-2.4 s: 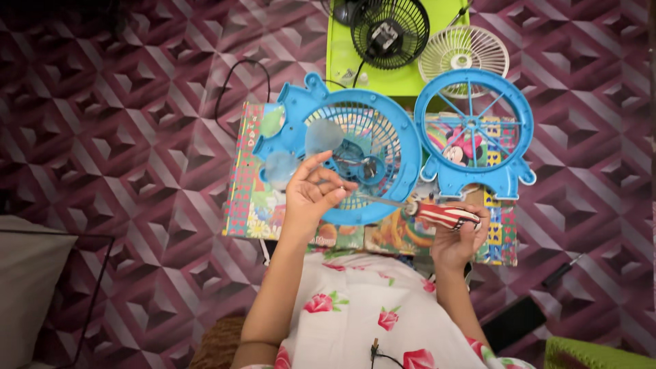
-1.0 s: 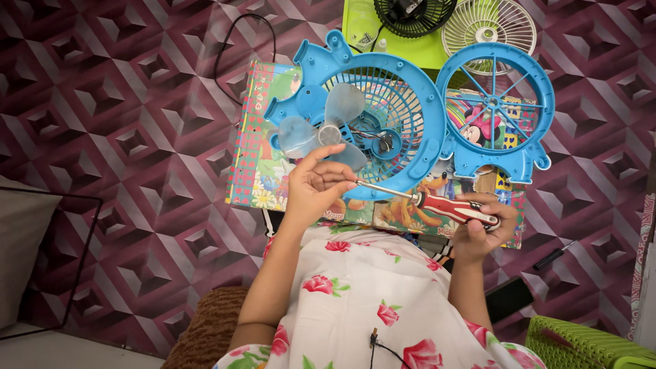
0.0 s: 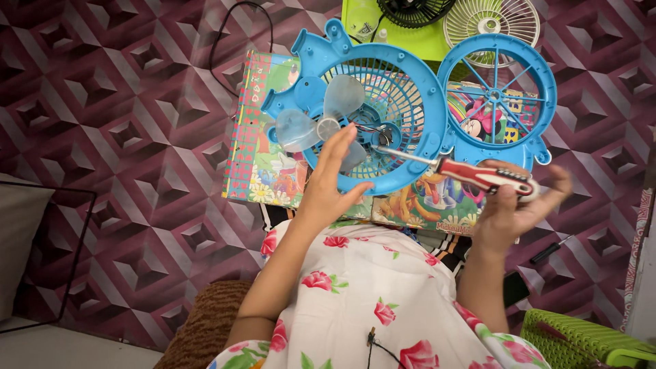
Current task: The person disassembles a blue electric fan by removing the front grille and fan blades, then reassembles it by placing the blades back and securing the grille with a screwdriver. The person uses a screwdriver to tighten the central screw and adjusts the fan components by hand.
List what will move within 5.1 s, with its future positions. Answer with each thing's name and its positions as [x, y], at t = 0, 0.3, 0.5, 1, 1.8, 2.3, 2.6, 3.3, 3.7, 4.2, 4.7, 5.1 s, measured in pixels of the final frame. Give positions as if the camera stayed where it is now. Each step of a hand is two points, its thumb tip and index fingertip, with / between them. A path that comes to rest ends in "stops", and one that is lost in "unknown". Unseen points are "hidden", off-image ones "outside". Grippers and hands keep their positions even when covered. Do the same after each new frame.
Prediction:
red and white handled screwdriver: [457, 169] [446, 150] [430, 143] [416, 139] [405, 137] [391, 134] [396, 136] [395, 133] [387, 142] stops
left hand: [371, 186]/[354, 132] [389, 208]/[394, 185] [385, 208]/[392, 189] [385, 206]/[392, 189] [386, 206]/[392, 188] [386, 171]/[347, 118] [407, 145]/[361, 73] [408, 149]/[365, 84] [390, 153]/[346, 88] [391, 155]/[360, 96] [393, 160]/[363, 96] [388, 166]/[352, 96]
right hand: [508, 184]/[549, 170] [459, 154]/[512, 136] [430, 145]/[463, 119] [413, 144]/[437, 110] [399, 143]/[411, 112] [384, 143]/[383, 124] [376, 141]/[396, 115] [381, 141]/[408, 122] [394, 153]/[378, 125] [396, 164]/[377, 136] [374, 155]/[411, 132] [383, 161]/[390, 137]

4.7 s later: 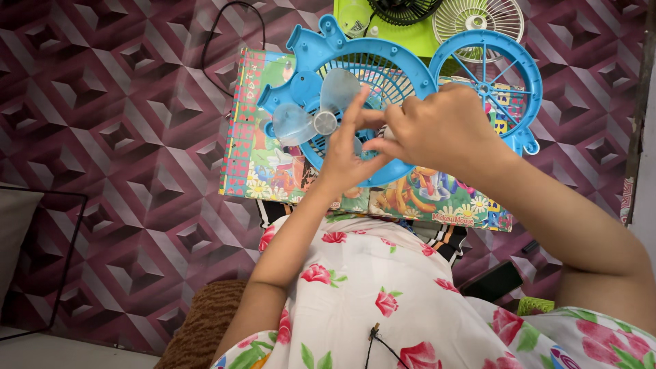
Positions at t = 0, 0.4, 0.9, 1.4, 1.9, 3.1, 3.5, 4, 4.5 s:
left hand: [395, 152]/[365, 88] [391, 158]/[355, 87] [387, 147]/[358, 80] [394, 147]/[369, 79] [404, 150]/[350, 73] [393, 151]/[373, 79] [396, 143]/[373, 75] [397, 148]/[363, 77] [388, 145]/[366, 87]
right hand: [377, 146]/[413, 123] [386, 151]/[393, 127] [394, 151]/[376, 134] [376, 141]/[409, 123] [384, 135]/[408, 115] [395, 148]/[374, 127] [401, 141]/[405, 120] [402, 142]/[383, 126] [391, 142]/[391, 124]

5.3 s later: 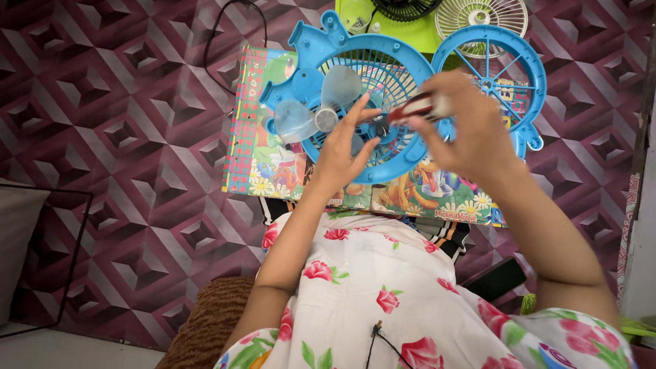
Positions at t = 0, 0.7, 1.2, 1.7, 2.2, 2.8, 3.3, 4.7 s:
red and white handled screwdriver: [410, 111] [466, 199] [431, 172] [447, 178] stops
blue fan housing with rear grille: [365, 108] [366, 114] [360, 111] [366, 114] [379, 113] [383, 115] [381, 105] [379, 113]
translucent fan blades on blue motor mount: [326, 120] [326, 120] [326, 120] [335, 134] [352, 143] [354, 142] [408, 94] [434, 92]
left hand: [377, 141]/[362, 94] [265, 137]/[240, 118] [310, 153]/[258, 125] [331, 171]/[267, 149] [340, 187]/[284, 160] [346, 183]/[284, 163] [332, 174]/[273, 148] [313, 187]/[278, 162]
right hand: [410, 119]/[428, 91] [469, 220]/[495, 224] [422, 188]/[428, 190] [424, 161]/[427, 153] [341, 162]/[360, 103] [342, 159]/[352, 75] [382, 112]/[431, 25] [404, 110]/[458, 35]

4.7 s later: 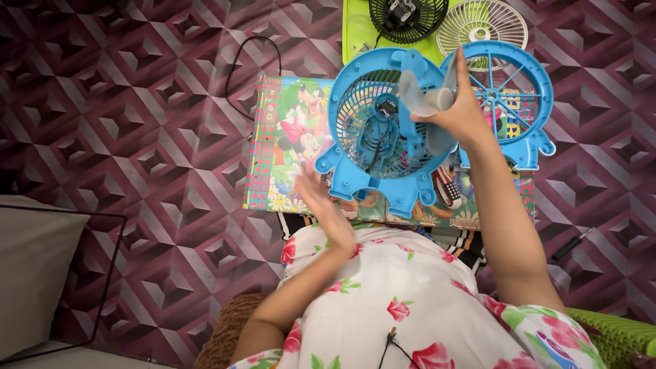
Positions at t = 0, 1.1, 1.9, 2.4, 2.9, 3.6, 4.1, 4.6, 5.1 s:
blue fan housing with rear grille: [390, 123] [403, 122] [405, 121] [404, 120] [407, 122] [412, 118] stops
translucent fan blades on blue motor mount: [441, 99] [458, 107] [453, 113] [445, 110] [428, 115] [412, 125] stops
left hand: [326, 192]/[293, 171] [383, 166]/[384, 141] [385, 120]/[408, 105] [378, 112]/[407, 79] [350, 130]/[357, 88] [359, 137]/[354, 107] [356, 138]/[355, 114] [350, 147]/[349, 115] unknown
right hand: [413, 118]/[462, 45] [436, 125]/[473, 66] [428, 131]/[471, 64] [420, 128]/[461, 69] [407, 139]/[447, 72] [400, 146]/[422, 68] [404, 139]/[433, 59] [400, 156]/[419, 74] [405, 157]/[413, 79]

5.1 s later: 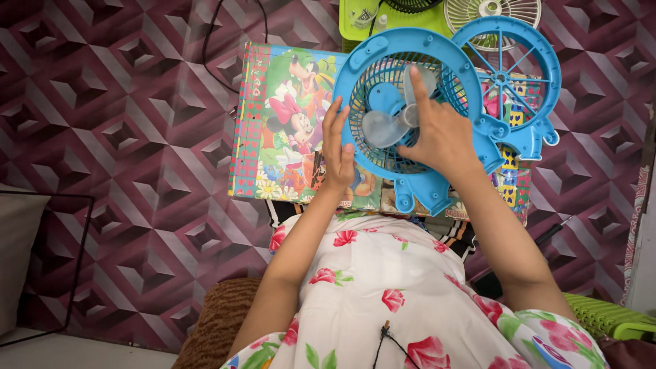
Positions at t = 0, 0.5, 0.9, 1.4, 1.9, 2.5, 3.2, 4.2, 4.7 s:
blue fan housing with rear grille: [407, 105] [409, 102] [414, 111] [400, 115] [403, 121] [400, 121] [396, 121] [394, 120] [397, 125]
translucent fan blades on blue motor mount: [412, 116] [412, 117] [421, 121] [406, 125] [397, 132] [390, 133] [384, 135] [385, 132] [392, 132]
right hand: [403, 151]/[418, 69] [398, 154]/[417, 68] [436, 147]/[482, 83] [483, 143]/[491, 123] [436, 178]/[452, 150] [427, 184]/[442, 156] [424, 185]/[438, 158] [425, 184]/[437, 159] [435, 179]/[445, 155]

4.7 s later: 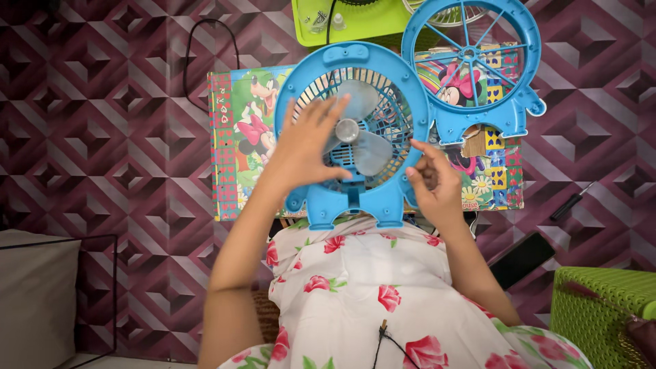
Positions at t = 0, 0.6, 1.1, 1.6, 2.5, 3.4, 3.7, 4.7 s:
blue fan housing with rear grille: [353, 121] [366, 113] [367, 121] [369, 123] [370, 123] [371, 124] [370, 122] [354, 126]
translucent fan blades on blue motor mount: [346, 130] [365, 121] [364, 130] [375, 133] [376, 135] [375, 132] [376, 132] [350, 139]
left hand: [349, 176]/[344, 96] [295, 150]/[258, 117] [325, 175]/[275, 138] [337, 185]/[290, 151] [335, 188]/[292, 154] [334, 184]/[290, 148] [335, 184]/[291, 149] [281, 136]/[236, 89]
right hand: [407, 169]/[413, 141] [436, 141]/[444, 108] [365, 168]/[377, 91] [366, 166]/[375, 83] [367, 166]/[377, 87] [369, 167]/[374, 92] [365, 164]/[372, 89] [437, 129]/[467, 82]

